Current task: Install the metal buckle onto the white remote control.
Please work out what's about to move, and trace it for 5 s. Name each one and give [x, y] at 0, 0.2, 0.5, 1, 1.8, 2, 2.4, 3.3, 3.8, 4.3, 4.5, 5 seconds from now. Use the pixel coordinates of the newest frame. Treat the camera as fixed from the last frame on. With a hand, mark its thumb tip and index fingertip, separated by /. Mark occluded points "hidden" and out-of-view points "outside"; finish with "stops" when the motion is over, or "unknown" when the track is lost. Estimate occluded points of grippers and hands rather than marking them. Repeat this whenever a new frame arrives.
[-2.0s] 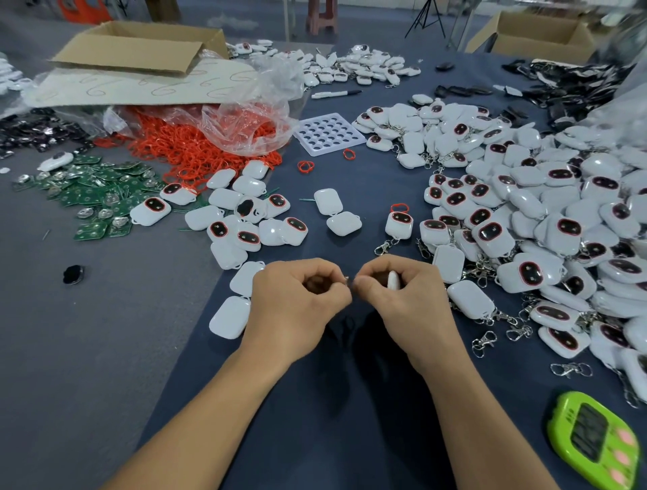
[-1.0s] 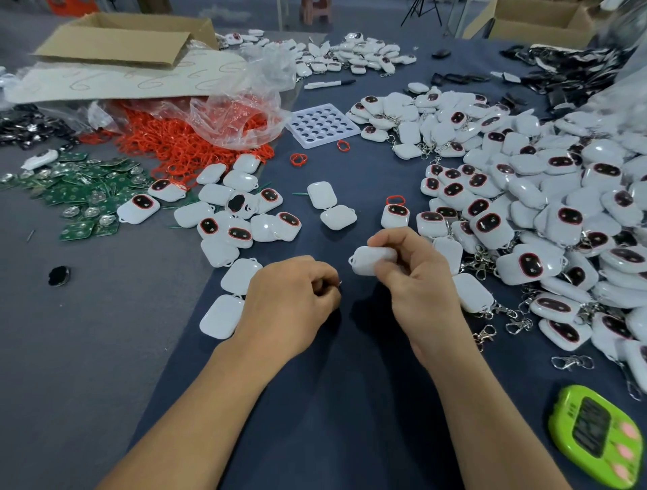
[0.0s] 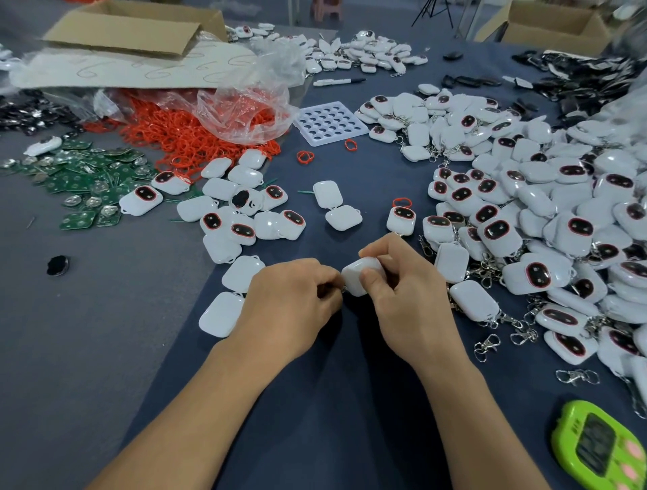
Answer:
white remote control: [362, 276] [361, 277] [361, 280] [375, 268] [374, 271] [371, 271] [362, 266] [368, 262] [369, 266] [373, 262] [364, 272] [531, 191]
metal buckle: [341, 288] [343, 287] [346, 286] [353, 283] [341, 286] [346, 275] [333, 284] [346, 280] [343, 272] [348, 263] [339, 265] hidden
left hand: [338, 285]/[350, 281] [341, 285]/[348, 282] [340, 290]/[340, 290] [356, 266]/[356, 276] [348, 273]/[351, 282] [347, 279]/[345, 284] [340, 266]/[345, 266] [348, 264]/[359, 270] [334, 270]/[329, 289] [344, 269]/[354, 275] [332, 268]/[342, 270] [333, 275]/[350, 272]
right hand: [366, 267]/[362, 266] [363, 267]/[363, 266] [363, 267]/[361, 267] [374, 266]/[373, 255] [373, 264]/[372, 258] [372, 260]/[371, 257] [364, 261]/[358, 256] [374, 252]/[367, 248] [372, 254]/[370, 253] [376, 254]/[373, 250] [363, 268]/[352, 260] [484, 216]/[493, 190]

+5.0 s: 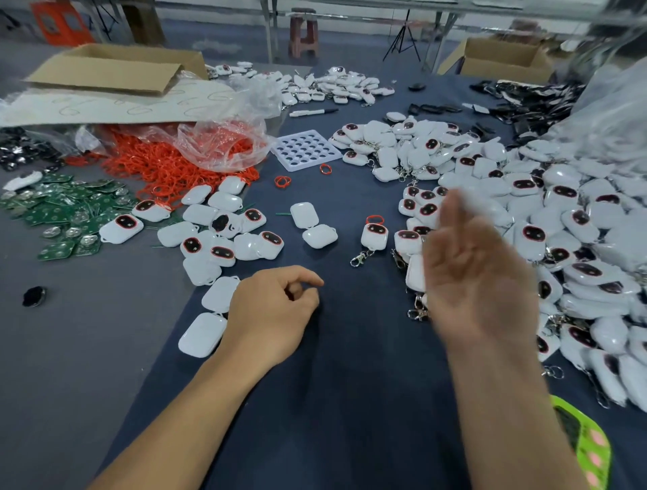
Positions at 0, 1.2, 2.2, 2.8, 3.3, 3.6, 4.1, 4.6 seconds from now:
white remote control: [202, 334] [282, 333] [368, 272] [363, 289] [359, 296] [366, 308] [377, 309] [378, 306]
metal buckle: hidden [377, 323] [323, 299] [333, 293] [342, 287] [332, 295] [345, 296] [339, 295]
left hand: [311, 290]/[326, 286] [292, 328]/[314, 313] [324, 305]/[344, 293] [320, 287]/[339, 282] [337, 288]/[346, 282] [330, 282]/[337, 273] [338, 296]/[355, 279] [335, 293]/[343, 285]
right hand: [440, 226]/[446, 203] [366, 375]/[352, 329] [367, 271]/[374, 261] [355, 296]/[355, 291] [337, 310]/[335, 295] [331, 297]/[331, 296] [348, 297]/[341, 292] [347, 295]/[346, 292]

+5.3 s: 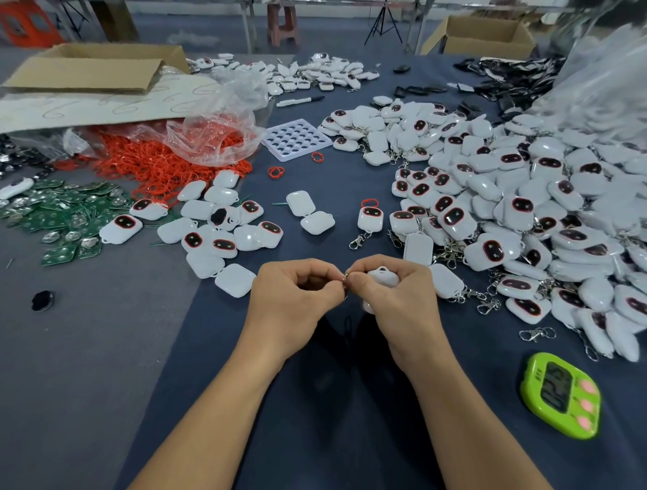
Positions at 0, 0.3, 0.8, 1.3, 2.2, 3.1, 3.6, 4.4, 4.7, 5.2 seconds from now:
white remote control: [380, 286] [382, 289] [383, 293] [384, 278] [357, 275] [354, 286] [371, 278] [370, 283] [370, 281] [376, 272]
metal buckle: [345, 280] [346, 283] [350, 290] [317, 282] [331, 274] [341, 273] [348, 273] [351, 282] [352, 285] [358, 291]
left hand: [339, 288]/[348, 280] [341, 291]/[351, 285] [343, 296]/[351, 291] [319, 286]/[321, 289] [331, 288]/[339, 283] [332, 288]/[336, 290] [347, 283]/[353, 271] [356, 283]/[350, 285] [356, 285]/[349, 283] [359, 281]/[365, 282]
right hand: [348, 279]/[344, 278] [347, 282]/[345, 282] [346, 289]/[348, 290] [365, 285]/[376, 262] [356, 273]/[349, 261] [356, 283]/[346, 278] [373, 278]/[364, 266] [370, 283]/[362, 267] [369, 280]/[361, 265] [377, 269]/[371, 256]

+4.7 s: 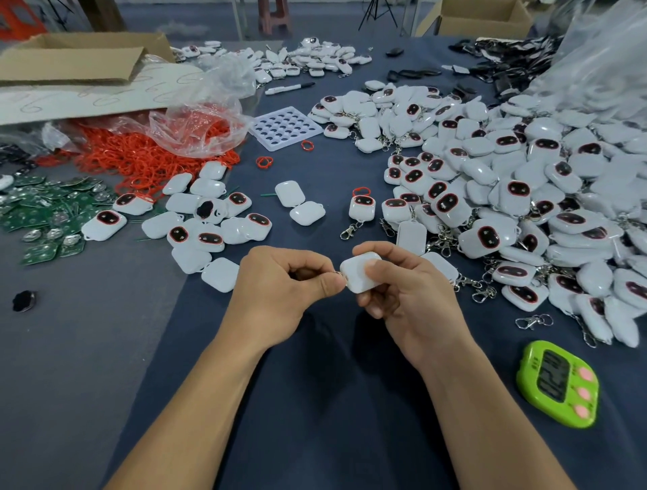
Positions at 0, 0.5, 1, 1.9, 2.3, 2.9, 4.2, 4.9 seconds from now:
white remote control: [361, 272] [367, 262] [361, 266] [364, 267] [363, 266] [366, 264] [382, 223] hidden
white remote control: [221, 274] [221, 274] [221, 274] [221, 274] [221, 274] [221, 274] [202, 273] [315, 277]
left hand: [345, 276]/[339, 275] [348, 272]/[355, 272] [329, 264]/[329, 293] [325, 278]/[339, 291] [331, 268]/[336, 284] [343, 265]/[349, 283] [285, 261]/[297, 250] [306, 252]/[324, 243]
right hand: [360, 271]/[351, 255] [368, 259]/[361, 246] [360, 261]/[359, 251] [365, 262]/[358, 252] [363, 260]/[359, 252] [367, 260]/[359, 250] [382, 219]/[367, 220] [297, 288]/[305, 244]

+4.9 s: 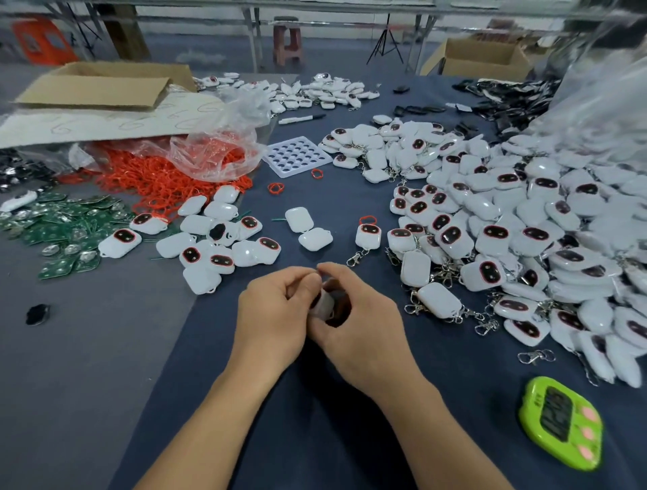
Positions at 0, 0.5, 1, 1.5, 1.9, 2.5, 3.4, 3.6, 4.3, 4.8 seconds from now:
white remote control: [322, 304] [437, 305] [436, 324] [377, 319] [407, 291] [389, 277] [377, 314] [375, 317] [371, 321] [376, 315]
metal buckle: hidden hidden hidden [356, 296] [352, 299] [335, 294] [348, 292] [348, 295] [350, 295] [354, 297]
white remote control with buckle: [368, 235] [368, 235] [356, 225] [364, 225] stops
white remote control with buckle: [440, 300] [440, 300] [440, 300] [440, 300] [458, 264] [448, 269] stops
left hand: [313, 278]/[331, 270] [354, 290]/[376, 271] [399, 255]/[403, 236] [356, 257]/[378, 248] [366, 309]/[371, 279] [329, 262]/[340, 258] [344, 277]/[355, 268] [345, 275]/[359, 266] [352, 273]/[361, 270] [359, 276]/[368, 269]
right hand: [303, 314]/[313, 271] [412, 302]/[425, 294] [425, 320]/[430, 334] [364, 318]/[368, 327] [405, 276]/[398, 278] [376, 267]/[381, 267] [360, 274]/[358, 276] [357, 275]/[355, 272] [355, 279]/[350, 275] [369, 273]/[356, 273]

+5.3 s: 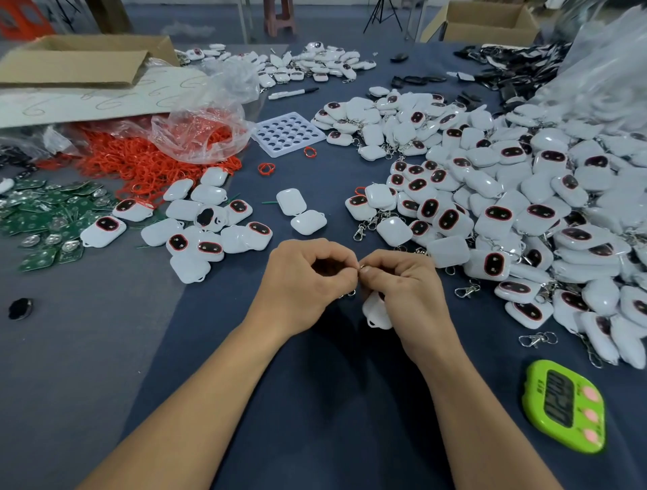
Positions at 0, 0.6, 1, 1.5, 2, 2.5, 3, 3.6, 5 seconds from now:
white remote control: [377, 310] [377, 310] [322, 284] [370, 258] [361, 267] [361, 273] [369, 264] [371, 268] [384, 281]
metal buckle: [355, 280] [344, 283] [264, 240] [303, 256] [340, 272] [343, 270] [346, 267] [351, 283] [349, 281]
left hand: [351, 273]/[361, 271] [340, 264]/[348, 269] [283, 241]/[281, 244] [331, 280]/[334, 279] [334, 283]/[343, 282] [340, 281]/[337, 284] [337, 270]/[347, 265] [355, 260]/[355, 263] [341, 282]/[347, 276]
right hand: [361, 272]/[348, 282] [356, 272]/[347, 279] [313, 315]/[294, 276] [357, 259]/[373, 244] [358, 267]/[353, 248] [353, 273]/[350, 262] [367, 266]/[363, 253] [368, 270]/[357, 257] [353, 278]/[350, 277]

